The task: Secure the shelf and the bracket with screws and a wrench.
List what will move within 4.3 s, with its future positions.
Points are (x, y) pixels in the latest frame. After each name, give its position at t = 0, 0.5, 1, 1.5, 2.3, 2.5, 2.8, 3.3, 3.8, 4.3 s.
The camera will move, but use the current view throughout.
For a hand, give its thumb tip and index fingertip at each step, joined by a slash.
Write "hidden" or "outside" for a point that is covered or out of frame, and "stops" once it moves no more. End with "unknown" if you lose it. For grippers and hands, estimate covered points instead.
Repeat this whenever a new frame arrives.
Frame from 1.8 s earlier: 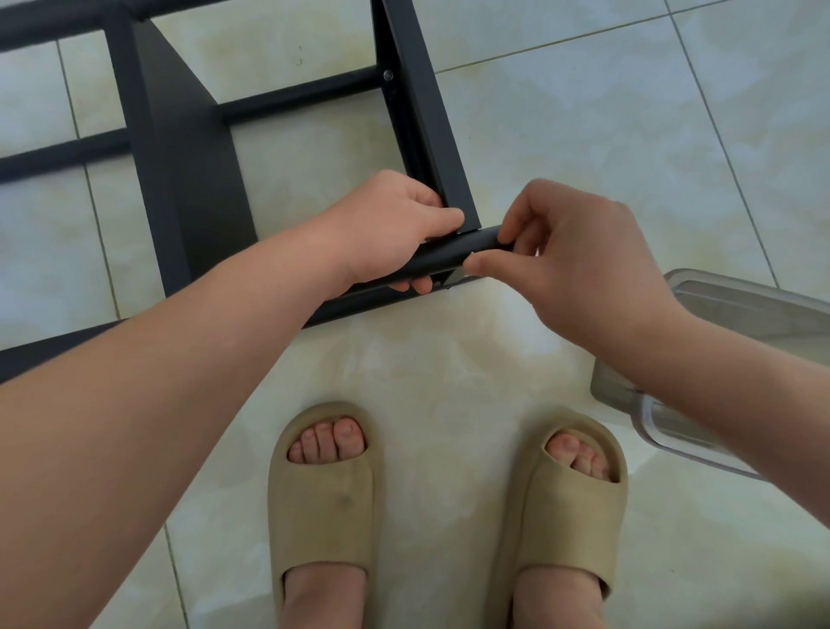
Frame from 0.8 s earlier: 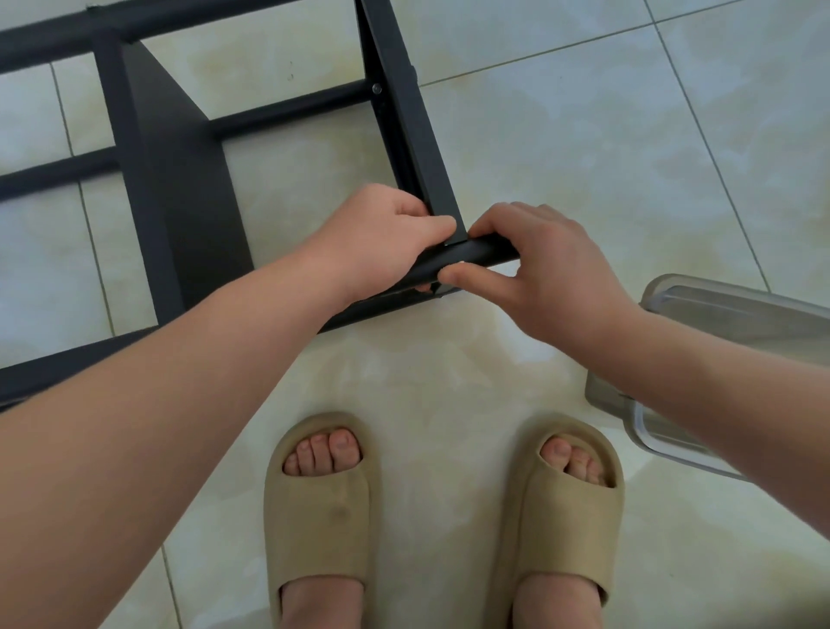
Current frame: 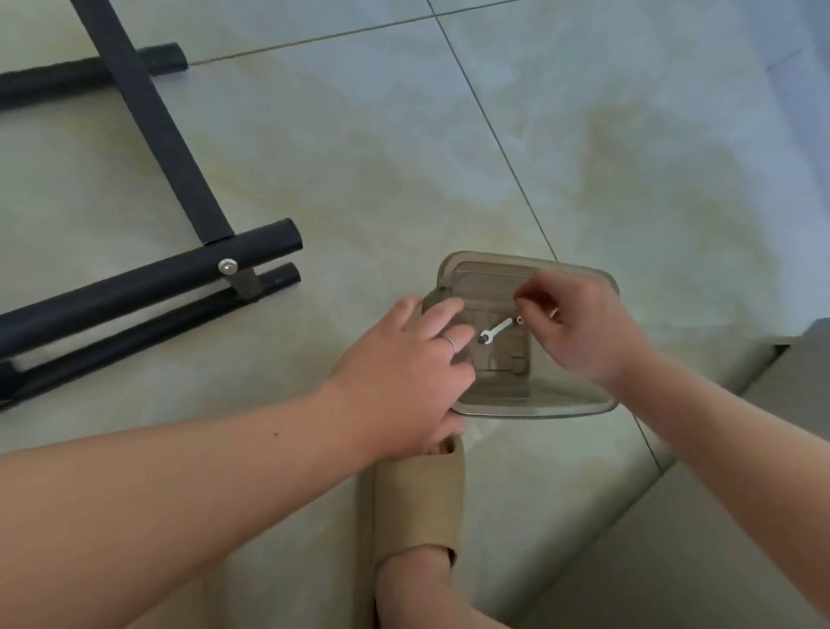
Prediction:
black metal shelf rack: (117, 195) (117, 195) (117, 195) (117, 195) outside outside outside outside outside outside
small metal nut: (520, 319) (506, 309) (491, 298) (308, 290) hidden hidden hidden hidden hidden hidden
left hand: (469, 414)/(456, 370) (439, 406)/(420, 377) (460, 367)/(450, 327) (301, 216)/(351, 255) (112, 200)/(119, 168) (179, 254)/(191, 224) (233, 324)/(243, 313) (242, 328)/(242, 329) (242, 322)/(258, 325) (243, 323)/(261, 329)
right hand: (528, 302)/(520, 306) (531, 321)/(518, 326) (488, 301)/(493, 299) (359, 267)/(340, 239) (217, 266)/(248, 257) (224, 323)/(266, 309) (240, 366)/(244, 261) (234, 373)/(140, 172) stops

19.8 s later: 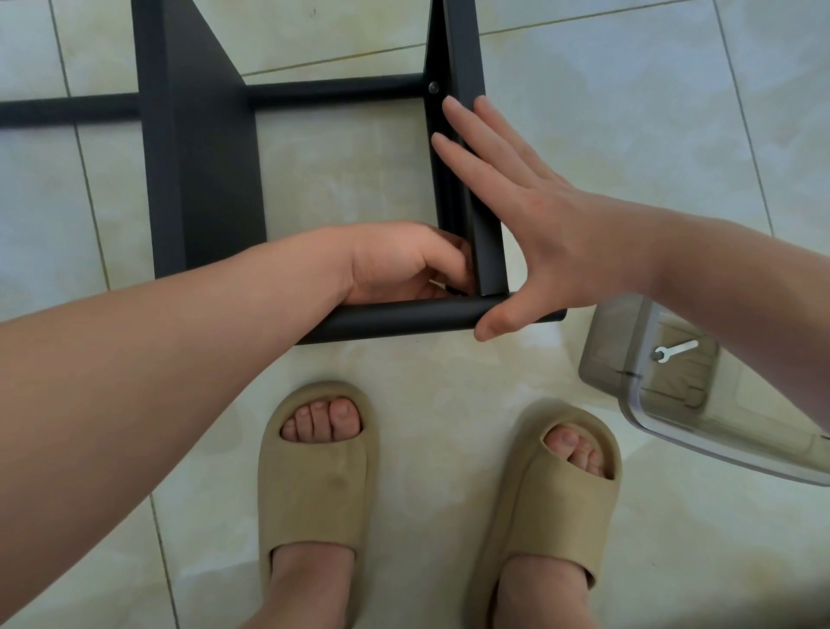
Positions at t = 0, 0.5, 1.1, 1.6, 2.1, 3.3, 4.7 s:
black metal shelf rack: (202, 143) (202, 144) (202, 143) (203, 144) (206, 139) (191, 86) (191, 86)
small silver wrench: (677, 350) (677, 350) (677, 350) (677, 350) (677, 350) (660, 353) outside
left hand: (468, 292)/(495, 289) (468, 292)/(481, 288) (473, 290)/(498, 281) (467, 292)/(483, 292) (454, 299)/(478, 289) (666, 441)/(630, 398) unknown
right hand: (465, 332)/(437, 137) (466, 332)/(438, 137) (465, 332)/(437, 137) (464, 332)/(437, 137) (466, 339)/(439, 140) (689, 356)/(674, 327) unknown

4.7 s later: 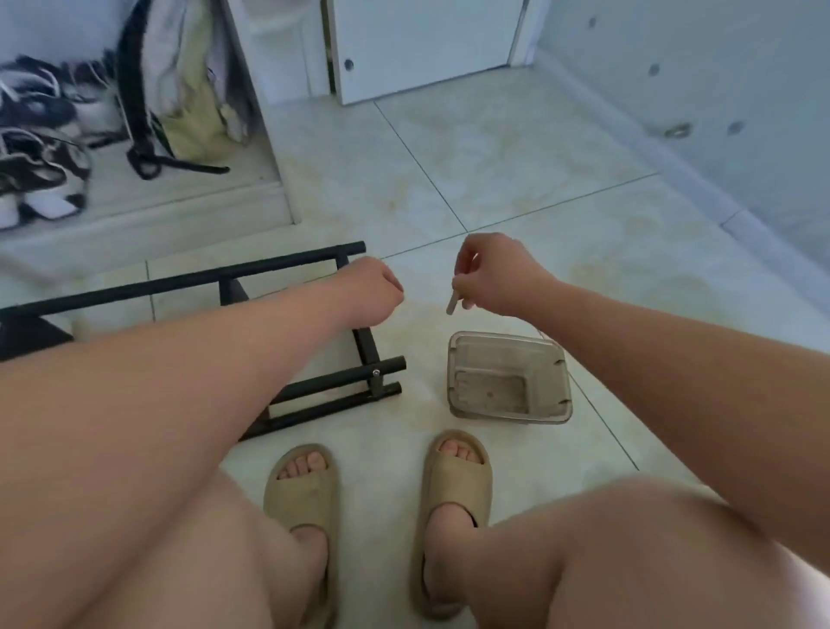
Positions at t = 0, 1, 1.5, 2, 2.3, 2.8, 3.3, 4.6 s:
black metal shelf rack: (233, 296) (233, 296) (233, 296) (233, 296) (233, 296) (228, 341) (237, 345) (236, 349)
small silver wrench: (454, 300) (331, 317) (348, 330) (341, 340) (358, 360) (365, 364) (365, 375) (366, 362)
left hand: (398, 292)/(411, 297) (312, 296)/(318, 310) (336, 314)/(344, 323) (327, 338)/(329, 340) (345, 358)/(348, 362) (354, 363)/(357, 361) (356, 375)/(358, 373) (364, 359)/(364, 359)
right hand: (468, 280)/(460, 281) (352, 330)/(355, 327) (358, 343)/(361, 338) (390, 366)/(378, 313) (381, 389)/(363, 321) (363, 378)/(344, 311) (357, 385)/(344, 316) (360, 394)/(354, 320)

